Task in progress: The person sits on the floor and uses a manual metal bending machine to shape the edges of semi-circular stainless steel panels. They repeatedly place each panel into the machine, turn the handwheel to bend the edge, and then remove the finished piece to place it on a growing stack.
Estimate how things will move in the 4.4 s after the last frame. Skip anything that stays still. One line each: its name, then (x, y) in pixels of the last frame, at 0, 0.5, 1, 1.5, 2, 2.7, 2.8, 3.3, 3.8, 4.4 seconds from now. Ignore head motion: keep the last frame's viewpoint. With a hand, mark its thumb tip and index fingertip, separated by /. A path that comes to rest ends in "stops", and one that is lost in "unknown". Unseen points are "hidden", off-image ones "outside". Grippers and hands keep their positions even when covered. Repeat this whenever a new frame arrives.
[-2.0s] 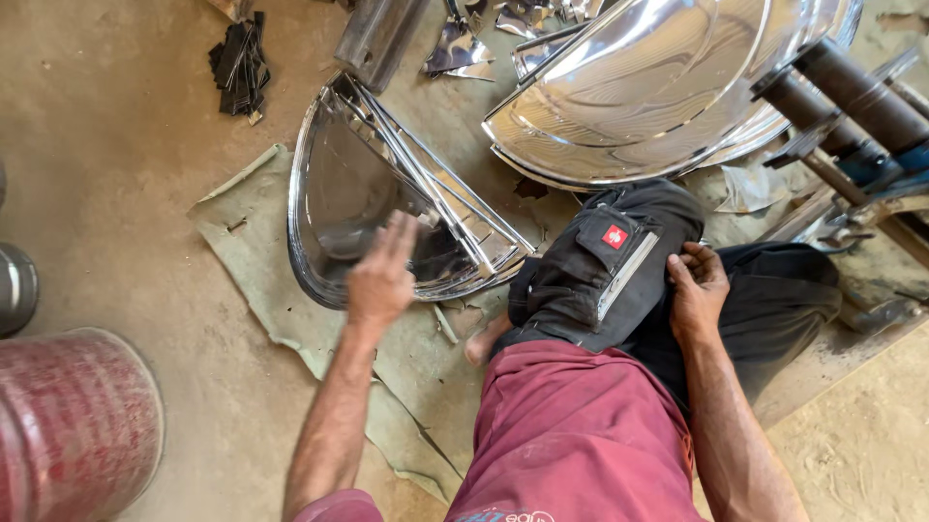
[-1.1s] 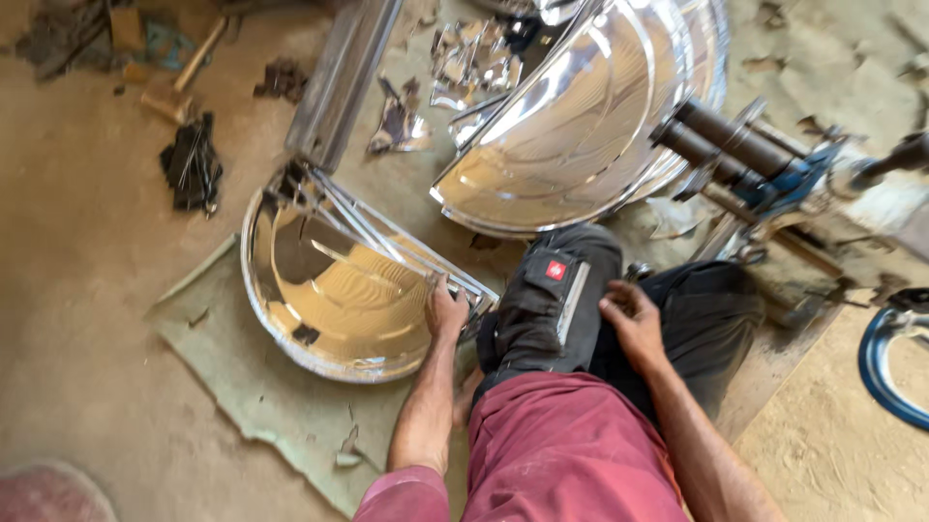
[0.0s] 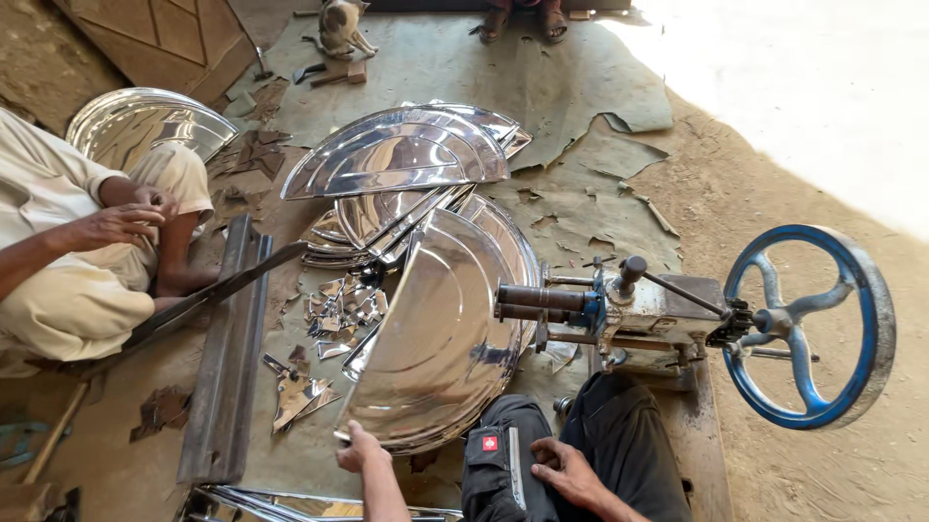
large semicircular steel panel: (433, 331) (375, 336) (284, 494) (338, 375) (422, 377) (423, 374) (422, 380) (426, 395) (451, 394) (453, 397)
metal screw lever with knob: (671, 287) (671, 287) (671, 287) (671, 287) (671, 287) (671, 287) (671, 287) (675, 279) (679, 271) (635, 235)
left hand: (347, 411)/(344, 431) (262, 363)/(257, 380) (254, 313)/(171, 294) (271, 340)/(172, 283) (385, 476)/(334, 469) (376, 462)/(334, 438) (375, 467)/(334, 442) (373, 480)/(338, 454) (382, 461)/(349, 429) (384, 471)/(355, 439)
right hand: (529, 465)/(529, 446) (527, 456)/(527, 434) (434, 494)/(452, 442) (452, 411)/(456, 437) (485, 383)/(499, 410) (488, 397)/(486, 406) (519, 406)/(527, 382) (575, 240)/(592, 200) (675, 279)/(717, 296) (611, 198)/(620, 222)

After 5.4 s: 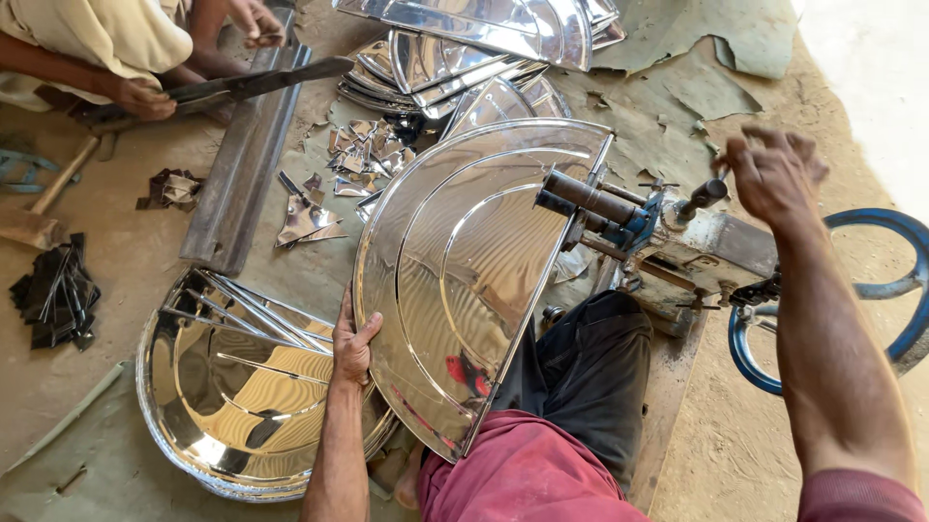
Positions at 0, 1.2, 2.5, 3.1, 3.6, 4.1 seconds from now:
large semicircular steel panel: (467, 276) (460, 279) (458, 273) (460, 274) (461, 269) (474, 242)
metal screw lever with knob: (726, 171) (680, 164) (735, 192) (706, 163) stops
left hand: (378, 316)/(357, 281) (378, 318)/(357, 283) (375, 323)/(350, 292) (377, 326)/(348, 295) (380, 322)/(355, 289) (399, 290)/(373, 259)
right hand: (734, 138)/(717, 170) (636, 134)/(635, 128) (782, 183)/(770, 188) (696, 132)/(701, 141) (908, 231)/(927, 243) (776, 386)/(798, 399)

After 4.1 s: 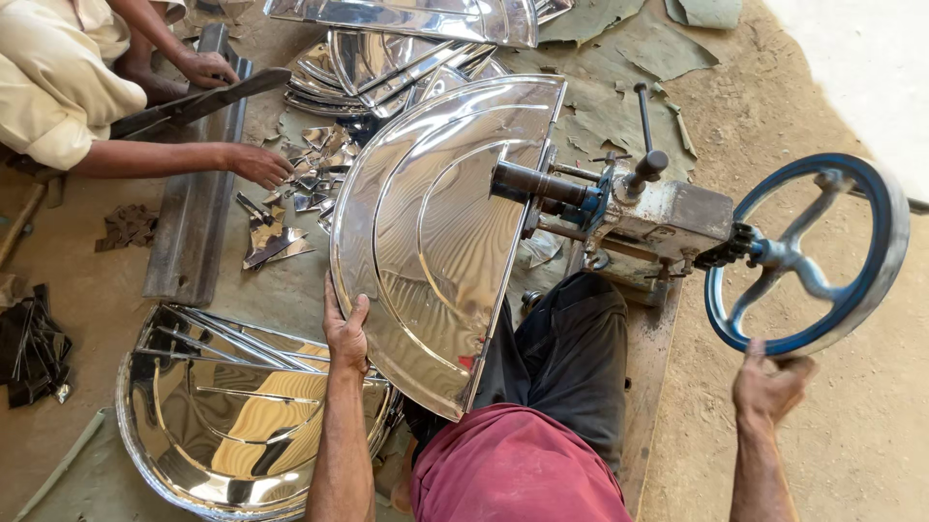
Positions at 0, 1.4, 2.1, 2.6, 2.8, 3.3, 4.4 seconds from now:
large semicircular steel panel: (436, 239) (455, 195) (470, 150) (474, 141) (475, 136) (476, 129) (472, 120)
metal screw lever with knob: (647, 130) (647, 130) (647, 130) (647, 130) (647, 130) (647, 130) (644, 151)
left hand: (365, 299)/(335, 270) (386, 263)/(384, 254) (408, 210)/(399, 201) (417, 198)/(408, 191) (418, 194)/(409, 186) (420, 192)/(409, 181) (423, 188)/(413, 180)
right hand: (753, 342)/(775, 352) (880, 182)/(878, 213) (860, 221)/(907, 229) (835, 319)/(842, 316) (855, 263)/(897, 272) (865, 285)/(862, 296) (624, 151)/(623, 149)

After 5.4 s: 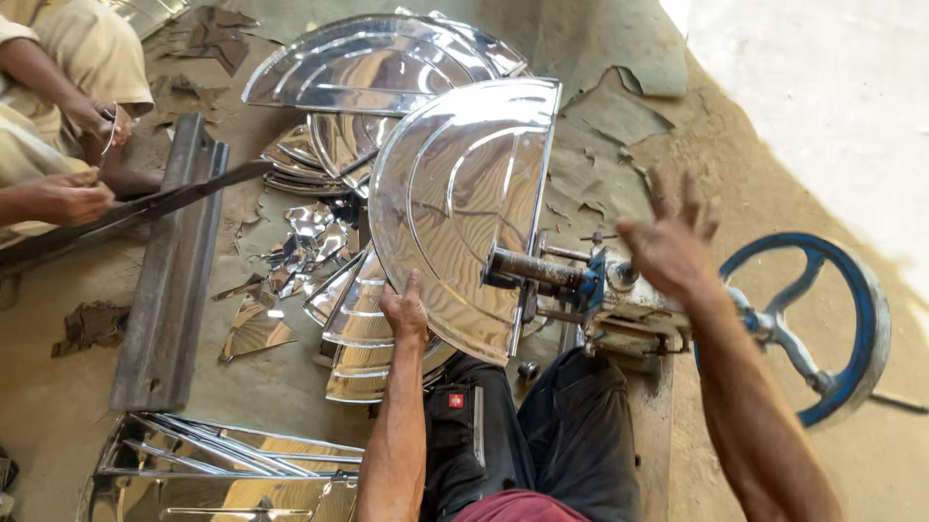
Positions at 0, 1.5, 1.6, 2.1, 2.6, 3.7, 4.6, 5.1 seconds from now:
large semicircular steel panel: (459, 215) outside outside outside outside outside outside outside
smaller semicircular steel panel: (363, 307) (363, 307) (363, 307) (408, 266) (430, 251) outside (397, 379) (410, 380)
metal screw lever with knob: (646, 258) hidden (644, 240) (659, 261) (661, 268) hidden (677, 277) (661, 283)
left hand: (416, 272)/(401, 259) outside outside (374, 332)/(378, 329) (375, 300)/(356, 290) outside/(339, 515) (375, 373)/(340, 349) (379, 380)/(349, 350)

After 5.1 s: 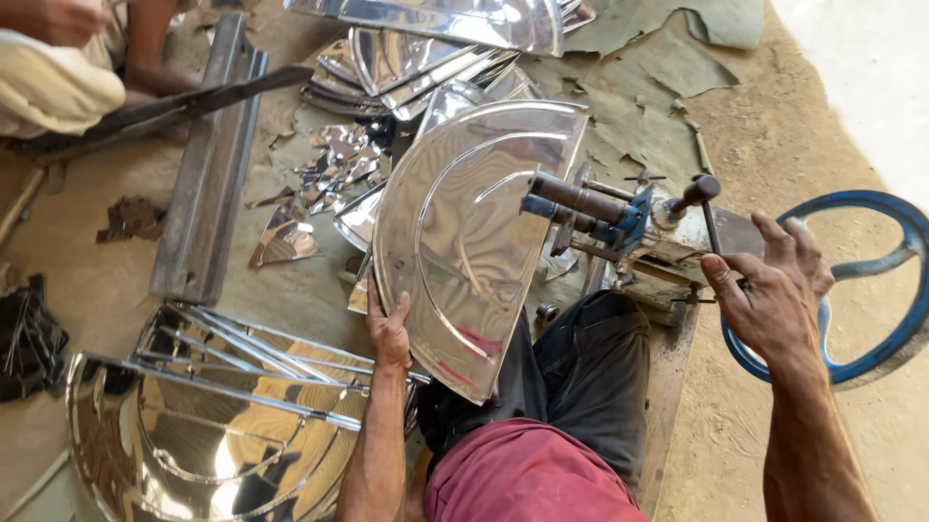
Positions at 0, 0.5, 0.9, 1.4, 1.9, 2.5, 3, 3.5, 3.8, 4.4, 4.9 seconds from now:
smaller semicircular steel panel: (467, 244) (473, 251) (472, 254) (467, 256) (463, 258) (459, 256) (460, 259) (466, 261) (462, 261) (454, 264) (463, 226)
metal screw lever with knob: (711, 225) (685, 166) (734, 206) (653, 203) (709, 157) (733, 220) (666, 209) (713, 163) stops
left hand: (406, 296)/(379, 265) (413, 315)/(386, 286) (412, 313)/(385, 284) (409, 317)/(381, 287) (401, 322)/(375, 291) (396, 316)/(369, 284) (397, 318)/(369, 287) (401, 323)/(373, 295) (401, 323)/(379, 295) (381, 299)/(372, 292) (664, 164)/(651, 165)
right hand: (705, 263)/(716, 260) (684, 128)/(670, 156) (746, 227)/(760, 220) (616, 213)/(616, 205) (702, 103)/(708, 106) (768, 252)/(778, 282) (615, 235)/(662, 241) (716, 111)/(744, 115) (747, 126)/(767, 130) (650, 291)/(628, 285) (624, 297)/(597, 296)

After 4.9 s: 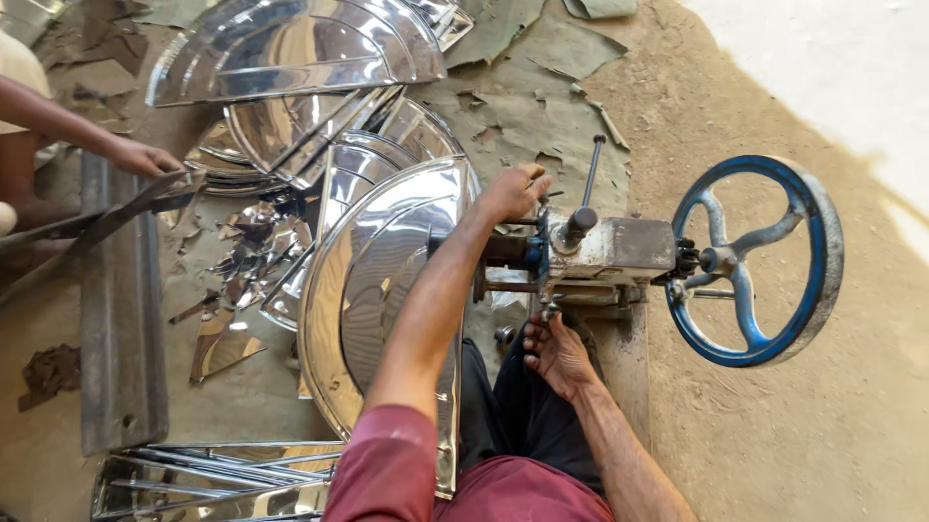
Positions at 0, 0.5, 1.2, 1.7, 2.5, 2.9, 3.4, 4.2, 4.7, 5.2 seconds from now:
smaller semicircular steel panel: (380, 304) (380, 304) (382, 319) (383, 317) (383, 320) (383, 313) (384, 315) (389, 316) (389, 324) (390, 335)
left hand: (554, 179)/(545, 180) (564, 197)/(532, 196) (486, 286)/(440, 252) (497, 290)/(414, 244) (481, 291)/(419, 242) (482, 290)/(417, 242) (483, 291)/(417, 242) (394, 314)/(345, 294) (334, 384)/(302, 365) (331, 382)/(298, 368)
right hand: (560, 314)/(535, 320) (559, 312)/(541, 321) (537, 314)/(551, 295) (475, 214)/(492, 180) (494, 244)/(498, 224) (539, 309)/(558, 311) (546, 310)/(551, 320) (554, 311)/(539, 311) (562, 299)/(535, 303) (546, 173)/(558, 188)

